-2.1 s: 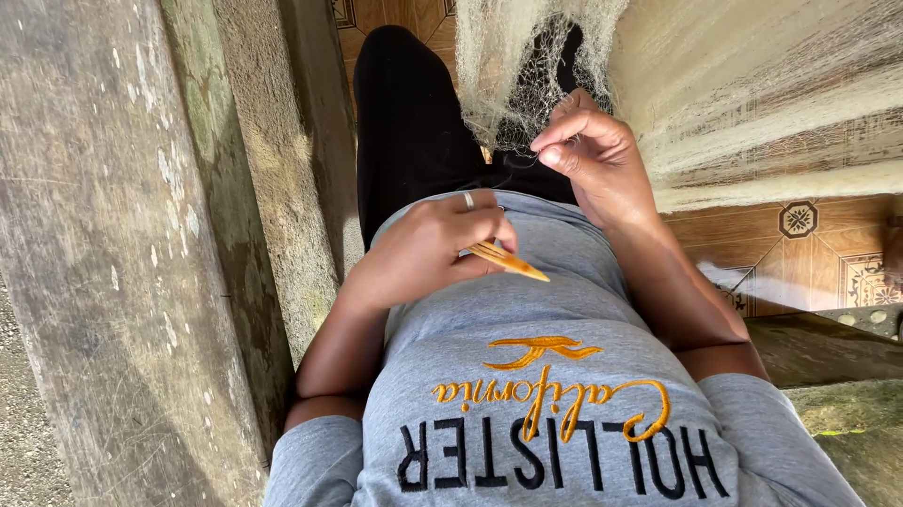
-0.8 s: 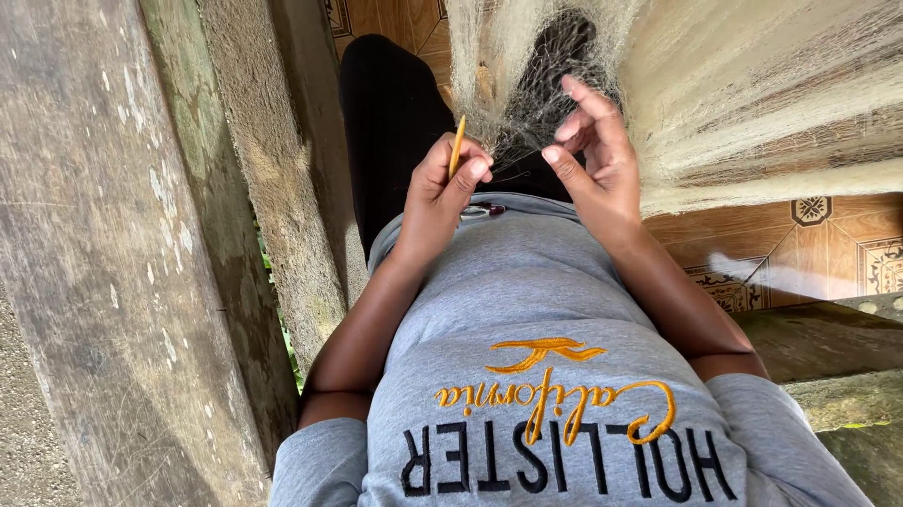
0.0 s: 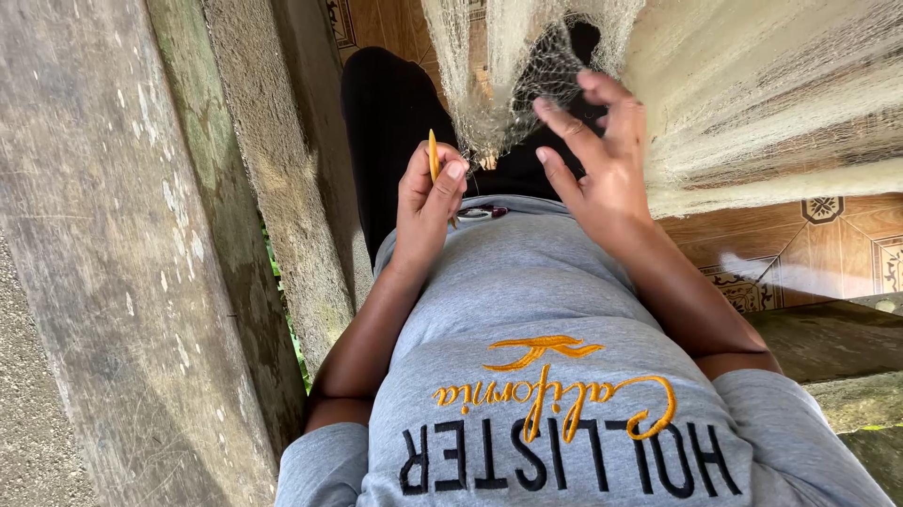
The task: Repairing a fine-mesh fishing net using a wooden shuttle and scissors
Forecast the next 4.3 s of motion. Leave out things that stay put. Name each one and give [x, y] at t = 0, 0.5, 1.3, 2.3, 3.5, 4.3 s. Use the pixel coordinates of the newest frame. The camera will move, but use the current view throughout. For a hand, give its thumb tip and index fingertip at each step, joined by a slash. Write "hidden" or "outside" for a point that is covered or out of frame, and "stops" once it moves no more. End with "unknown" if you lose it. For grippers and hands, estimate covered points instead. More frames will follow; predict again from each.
wooden netting shuttle: [436, 172] [434, 181] [444, 164] [462, 153] [470, 276] [462, 179]
fine-mesh white fishing net: [525, 82] [495, 68] [523, 51] [539, 88] [554, 89] [543, 93]
left hand: [458, 164]/[460, 170] [446, 166]/[455, 168] [457, 151]/[467, 155] [483, 154]/[487, 160] [476, 284]/[468, 279] [492, 172]/[494, 138]
right hand: [543, 146]/[540, 102] [539, 189]/[534, 165] [556, 116]/[567, 102] [556, 138]/[525, 124] [578, 142]/[549, 137] [563, 171]/[541, 136]

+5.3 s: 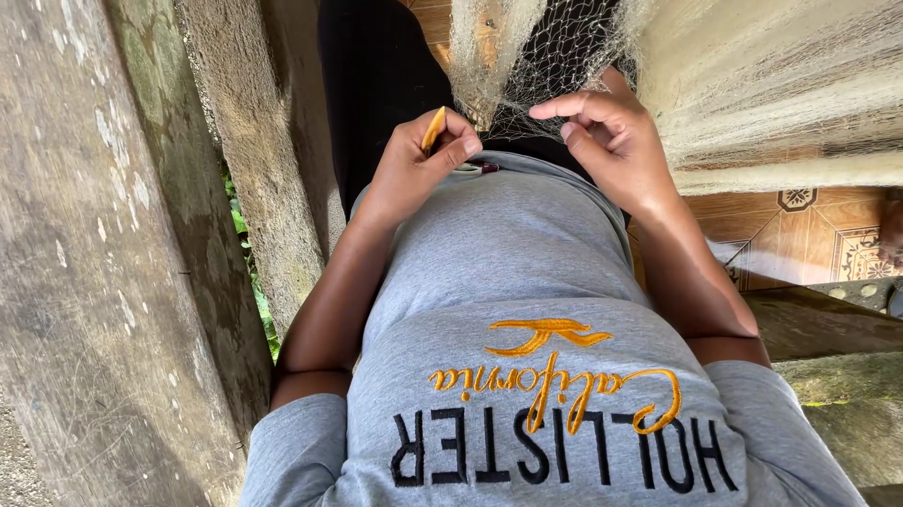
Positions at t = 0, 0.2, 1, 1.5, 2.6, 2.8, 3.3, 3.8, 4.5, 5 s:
wooden netting shuttle: [430, 135] [431, 134] [434, 138] [455, 155] [488, 200] [484, 190] [482, 183] [478, 184] [483, 200] [501, 227]
fine-mesh white fishing net: [543, 59] [546, 61] [542, 68] [545, 72] [550, 65] [549, 60] [553, 53] [570, 47] [561, 51] [566, 44]
left hand: [477, 141]/[467, 151] [477, 139]/[470, 149] [485, 150]/[478, 154] [484, 154]/[492, 148] [515, 172]/[503, 171] [510, 163]/[499, 162] [509, 156]/[500, 160] [504, 157]/[492, 167] [503, 170]/[484, 186] [542, 214]/[506, 220]
right hand: [563, 126]/[535, 107] [563, 129]/[536, 113] [551, 142]/[523, 134] [548, 134]/[531, 126] [549, 132]/[544, 137] [551, 136]/[546, 137] [546, 144]/[544, 134] [545, 147]/[543, 136] [555, 137]/[550, 130] [561, 127]/[549, 131]

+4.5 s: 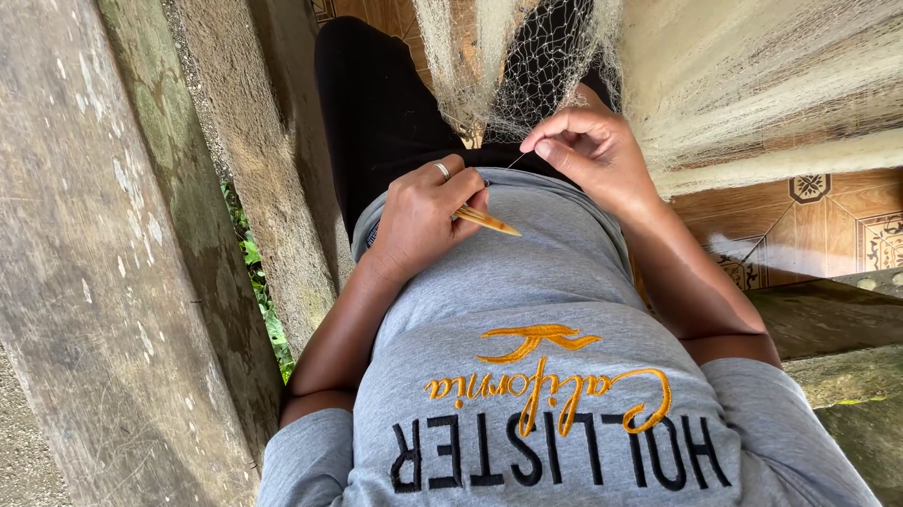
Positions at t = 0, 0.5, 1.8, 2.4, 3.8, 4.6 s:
wooden netting shuttle: [468, 214] [485, 238] [482, 209] [490, 209] [475, 189] [453, 160]
fine-mesh white fishing net: [529, 70] [533, 64] [533, 72] [524, 94] [515, 93] [544, 28]
left hand: [485, 185]/[468, 201] [521, 224]/[489, 231] [495, 182]/[485, 192] [497, 186]/[485, 190] [484, 173]/[474, 177] [469, 174]/[454, 140]
right hand: [532, 150]/[527, 144] [538, 140]/[526, 145] [544, 130]/[525, 120] [530, 146]/[531, 131] [544, 143]/[548, 140] [569, 96]/[566, 94]

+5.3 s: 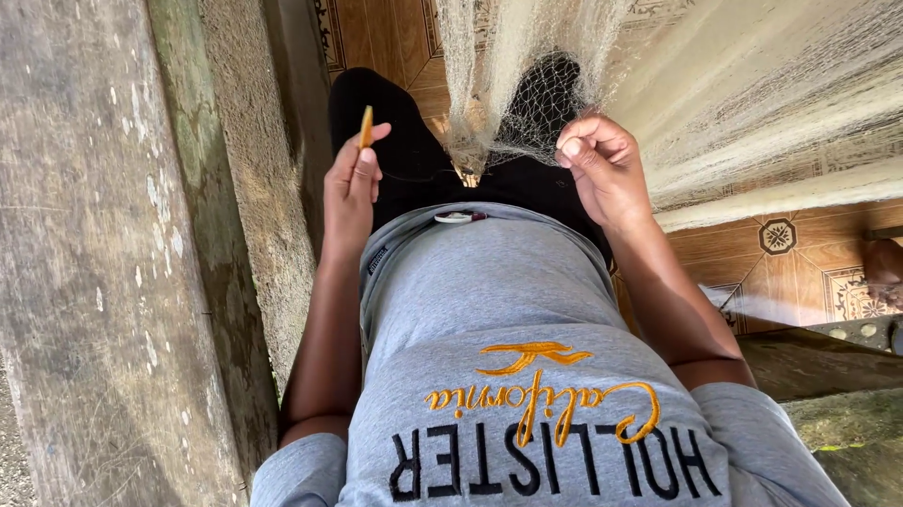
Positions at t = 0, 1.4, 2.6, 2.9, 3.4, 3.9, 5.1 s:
wooden netting shuttle: [365, 138] [416, 448] [488, 194] [496, 190] [516, 186] [470, 260] [544, 281]
fine-mesh white fishing net: [536, 96] [526, 103] [526, 109] [524, 109] [525, 98] [525, 105] [516, 116]
left hand: [366, 151]/[382, 127] [415, 413]/[436, 431] [486, 201]/[484, 198] [497, 192]/[496, 178] [517, 191]/[523, 166] [462, 257]/[494, 256] [539, 279]/[539, 262]
right hand: [565, 142]/[564, 143] [550, 153]/[549, 152] [534, 181]/[534, 176] [527, 186]/[526, 183] [518, 193]/[522, 191] stops

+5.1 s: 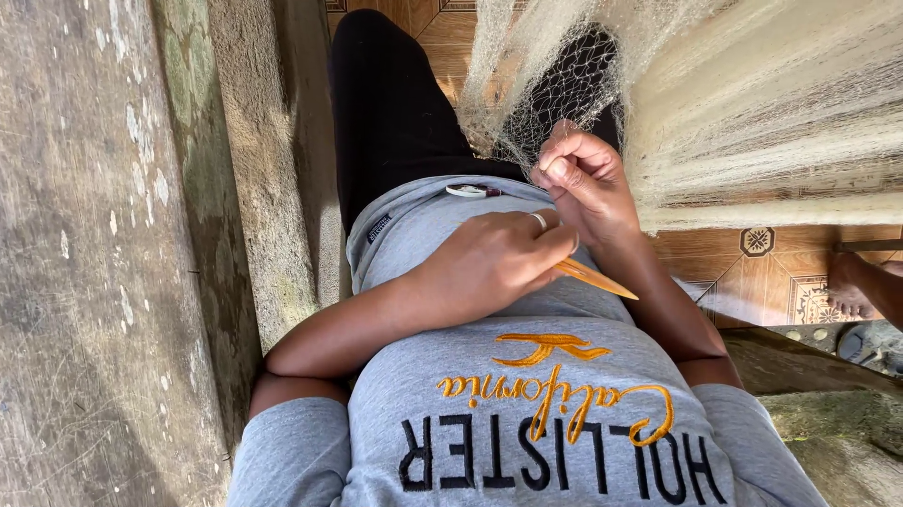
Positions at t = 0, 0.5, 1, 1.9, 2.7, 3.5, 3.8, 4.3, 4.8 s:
wooden netting shuttle: [569, 268] [598, 276] [588, 278] [506, 190] [507, 187] [507, 168] [515, 166] [541, 167] [535, 166]
left hand: [562, 264]/[566, 247] [590, 270]/[596, 256] [575, 278]/[587, 250] [498, 207]/[498, 194] [500, 202]/[500, 197] [499, 174]/[496, 153] [507, 174]/[484, 164] [533, 184]/[532, 157] [558, 200]/[571, 144]
right hand: [549, 164]/[545, 163] [546, 171]/[543, 171] [552, 168]/[544, 168] [556, 157]/[546, 155] [551, 159]/[545, 153] [543, 169]/[551, 165] [537, 174]/[545, 173] [531, 174]/[540, 179] [526, 173]/[534, 174]

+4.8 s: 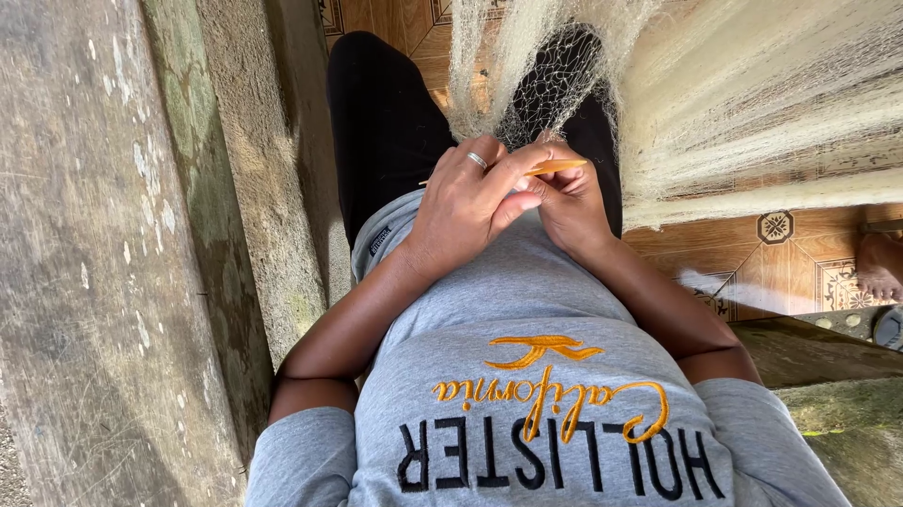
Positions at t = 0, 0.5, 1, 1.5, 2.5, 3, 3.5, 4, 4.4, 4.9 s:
wooden netting shuttle: [516, 172] [528, 178] [484, 185] [450, 179] [585, 139] [457, 202] [481, 191] [594, 246] [607, 253] [637, 263]
fine-mesh white fishing net: [539, 82] [539, 83] [539, 86] [536, 91] [473, 93] [533, 92] [521, 99] stops
left hand: [541, 203]/[549, 148] [527, 186]/[532, 178] [475, 188]/[484, 180] [430, 181]/[440, 173] [562, 110]/[588, 80] [498, 237]/[478, 143] [494, 204]/[482, 203] [570, 227]/[591, 210] [601, 237]/[598, 250] [625, 247]/[612, 271]
right hand: [513, 178]/[522, 178] [515, 187]/[538, 192] [514, 180]/[520, 179] [499, 182]/[511, 181] [622, 176]/[631, 157] [538, 154]/[539, 155] [524, 170]/[528, 169] [518, 175]/[524, 180] [523, 184]/[526, 181] [527, 185]/[530, 181]

